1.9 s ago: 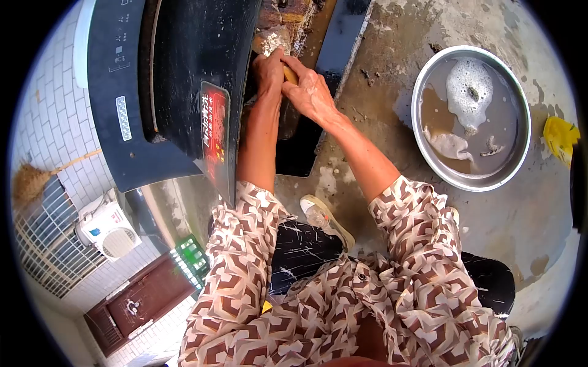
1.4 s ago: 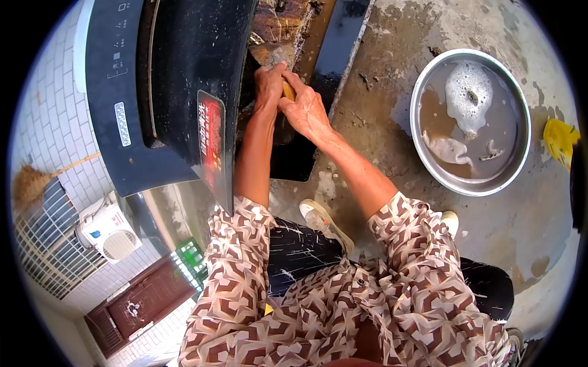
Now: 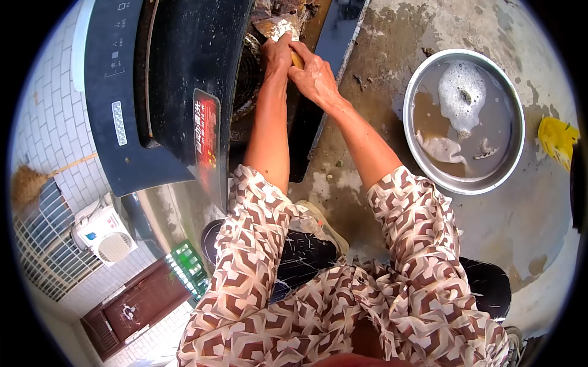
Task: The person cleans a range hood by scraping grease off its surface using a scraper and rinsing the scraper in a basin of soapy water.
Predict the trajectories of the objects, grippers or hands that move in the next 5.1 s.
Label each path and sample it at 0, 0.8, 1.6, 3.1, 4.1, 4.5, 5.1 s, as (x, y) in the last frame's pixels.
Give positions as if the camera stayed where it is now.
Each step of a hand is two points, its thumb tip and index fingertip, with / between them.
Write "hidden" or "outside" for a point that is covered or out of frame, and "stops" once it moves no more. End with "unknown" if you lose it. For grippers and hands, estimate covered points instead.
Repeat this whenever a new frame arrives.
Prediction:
metal scraper with wooden handle: (286, 35) (268, 127) (269, 101) (265, 106) (268, 80) (268, 128) (268, 113)
left hand: (288, 35)/(285, 47) (276, 145)/(287, 150) (272, 109)/(277, 122) (270, 115)/(275, 126) (275, 93)/(281, 100) (275, 143)/(275, 154) (273, 128)/(276, 138)
right hand: (288, 67)/(291, 45) (273, 156)/(277, 133) (266, 128)/(277, 104) (263, 131)/(273, 107) (269, 111)/(276, 86) (267, 160)/(277, 134) (264, 143)/(277, 118)

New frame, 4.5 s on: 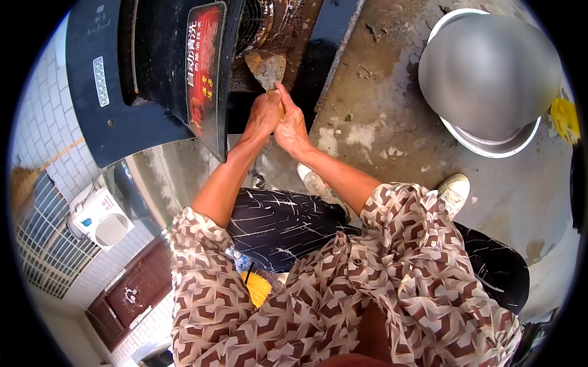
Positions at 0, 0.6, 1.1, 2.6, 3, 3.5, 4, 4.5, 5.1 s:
metal scraper with wooden handle: (268, 75) (269, 58) (273, 47) (264, 69) (275, 47) (262, 73) (271, 30) (261, 57) (264, 53)
left hand: (276, 92)/(275, 107) (274, 74)/(277, 88) (278, 62)/(280, 77) (267, 86)/(265, 98) (272, 64)/(266, 76) (268, 85)/(271, 91) (277, 45)/(277, 57) (268, 71)/(271, 79) (275, 66)/(277, 71)
right hand: (267, 110)/(279, 81) (264, 90)/(279, 64) (263, 78)/(281, 53) (251, 101)/(271, 73) (258, 81)/(275, 54) (260, 105)/(271, 74) (268, 60)/(276, 36) (258, 90)/(268, 60) (267, 90)/(273, 55)

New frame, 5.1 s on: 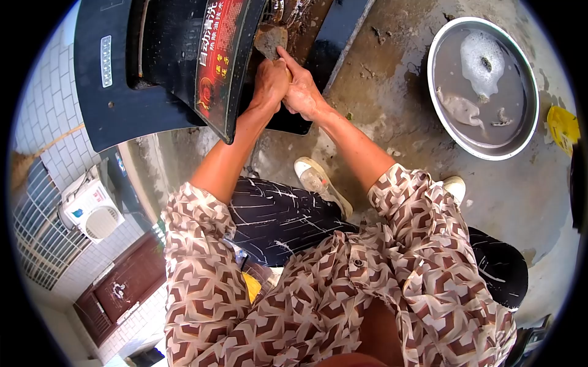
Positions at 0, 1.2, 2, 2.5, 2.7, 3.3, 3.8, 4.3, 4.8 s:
metal scraper with wooden handle: (272, 46) (277, 45) (286, 56) (298, 53) outside outside outside outside outside
left hand: (281, 60)/(282, 65) (287, 57)/(287, 66) (267, 47)/(256, 34) (248, 27)/(254, 21) (280, 29)/(281, 22) (302, 40)/(291, 29) (305, 39)/(297, 27) (304, 35)/(298, 23) (300, 35)/(300, 24)
right hand: (273, 82)/(281, 48) (286, 86)/(286, 49) (306, 98)/(294, 51) (327, 95)/(312, 48) (347, 20)/outside outside outside outside outside

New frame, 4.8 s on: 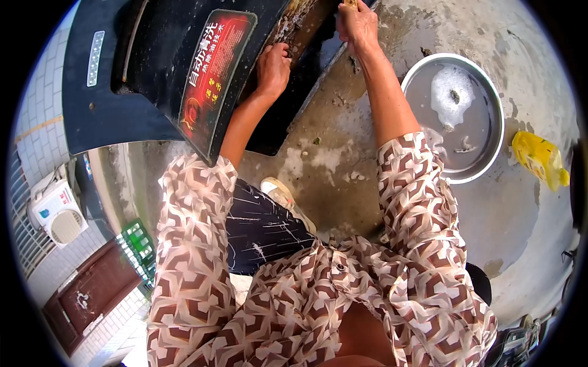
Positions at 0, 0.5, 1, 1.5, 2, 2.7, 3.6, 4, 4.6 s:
metal scraper with wooden handle: (349, 3) (350, 7) outside outside (328, 35) (337, 15) (329, 23) (321, 30) (371, 12)
left hand: (285, 58)/(287, 47) (286, 58)/(287, 46) (285, 61)/(286, 48) (283, 58)/(283, 48) (291, 54)/(284, 35) (294, 44)/(290, 23) (295, 41)/(292, 18) (293, 42)/(295, 27) (298, 56)/(300, 51)
right hand: (341, 6)/(343, 10) (341, 14)/(342, 17) outside (370, 1)/outside (348, 47)/(341, 29) (347, 38)/(346, 18) (342, 45)/(344, 26) (337, 56)/(337, 36) (367, 31)/(369, 20)

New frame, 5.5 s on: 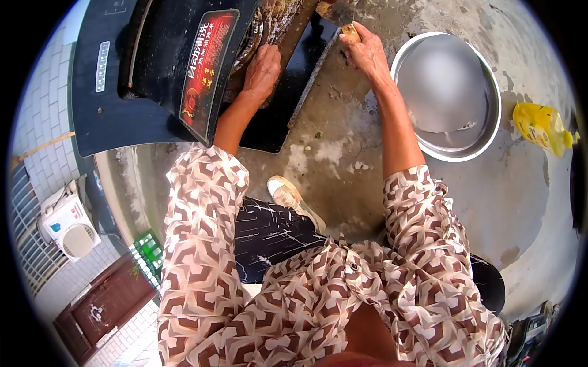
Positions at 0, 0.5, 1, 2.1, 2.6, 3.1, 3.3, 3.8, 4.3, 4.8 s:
metal scraper with wooden handle: (342, 17) (268, 95) (258, 85) (252, 80) (260, 60) (253, 85) (250, 83) (250, 101) (256, 84) (254, 85)
left hand: (275, 60)/(278, 52) (235, 157)/(239, 129) (244, 173)/(239, 149) (241, 160)/(237, 140) (243, 161)/(239, 141) (239, 161)/(235, 139) (239, 164)/(234, 142) (238, 166)/(233, 145) (236, 168)/(231, 147) (239, 158)/(236, 137)
right hand: (340, 38)/(344, 28) (275, 118)/(273, 111) (258, 104)/(251, 106) (249, 97)/(244, 102) (255, 76)/(251, 83) (250, 101)/(244, 104) (247, 95)/(240, 101) (247, 115)/(242, 119) (255, 99)/(249, 104) (252, 98)/(248, 106)

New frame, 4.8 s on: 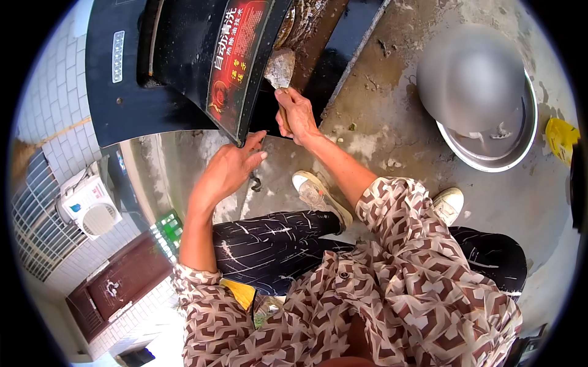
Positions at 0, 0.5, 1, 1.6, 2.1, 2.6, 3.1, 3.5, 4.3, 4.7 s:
metal scraper with wooden handle: (280, 73) (280, 55) (298, 38) (294, 22) (306, 29) (309, 19) (303, 25) (292, 33) (289, 38) (289, 38)
left hand: (263, 152)/(260, 129) (253, 153)/(252, 132) (261, 139)/(259, 121) (263, 139)/(261, 121) (263, 135)/(260, 116) (267, 136)/(265, 118) (271, 139)/(268, 120) stops
right hand: (278, 88)/(275, 96) (281, 75)/(275, 76) (296, 57)/(292, 53) (295, 38)/(294, 43) (303, 42)/(304, 41) (311, 38)/(310, 39) (304, 48)/(299, 52) (292, 56)/(298, 48) (291, 58)/(293, 48) (293, 60)/(291, 58)

